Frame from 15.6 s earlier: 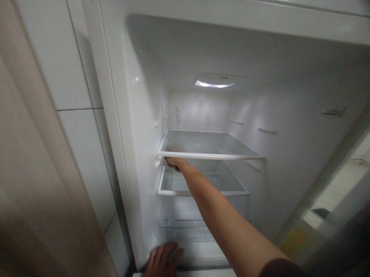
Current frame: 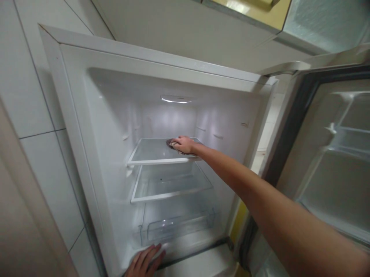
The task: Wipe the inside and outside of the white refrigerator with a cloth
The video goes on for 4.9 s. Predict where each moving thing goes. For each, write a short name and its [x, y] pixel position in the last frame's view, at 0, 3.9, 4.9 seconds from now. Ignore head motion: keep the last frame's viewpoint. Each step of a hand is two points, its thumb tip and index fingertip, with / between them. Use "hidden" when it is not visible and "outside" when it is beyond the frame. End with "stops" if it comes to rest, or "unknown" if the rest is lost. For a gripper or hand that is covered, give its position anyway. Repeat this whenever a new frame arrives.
brown and beige patterned cloth: [180, 145] [169, 176] [191, 172]
left hand: [144, 264]/[163, 253] [148, 263]/[164, 251] outside/[164, 254]
right hand: [172, 146]/[169, 144] [167, 157]/[161, 164] [179, 168]/[179, 165]

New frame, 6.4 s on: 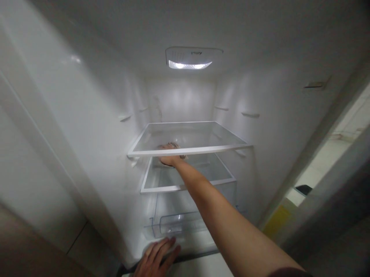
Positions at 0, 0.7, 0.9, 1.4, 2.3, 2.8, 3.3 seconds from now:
brown and beige patterned cloth: [172, 152] [195, 177] [210, 163] [165, 160] [177, 162] [214, 163] [199, 167]
left hand: [165, 260]/[179, 248] outside/[180, 251] [165, 259]/[180, 248] [164, 257]/[179, 248] [157, 261]/[178, 248] outside/[179, 250] outside/[179, 249]
right hand: [158, 156]/[156, 154] [183, 180]/[181, 171] [196, 159]/[196, 155] [151, 160]/[153, 157] [166, 159]/[169, 157] [201, 157]/[205, 156] [183, 166]/[185, 163]

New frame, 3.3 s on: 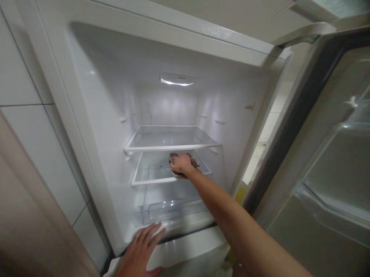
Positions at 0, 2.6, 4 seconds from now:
brown and beige patterned cloth: [183, 164] [154, 238] [192, 233]
left hand: [158, 265]/[165, 231] outside/[151, 276] outside/[144, 263]
right hand: [170, 163]/[172, 161] [124, 268]/[123, 255] [169, 244]/[167, 238]

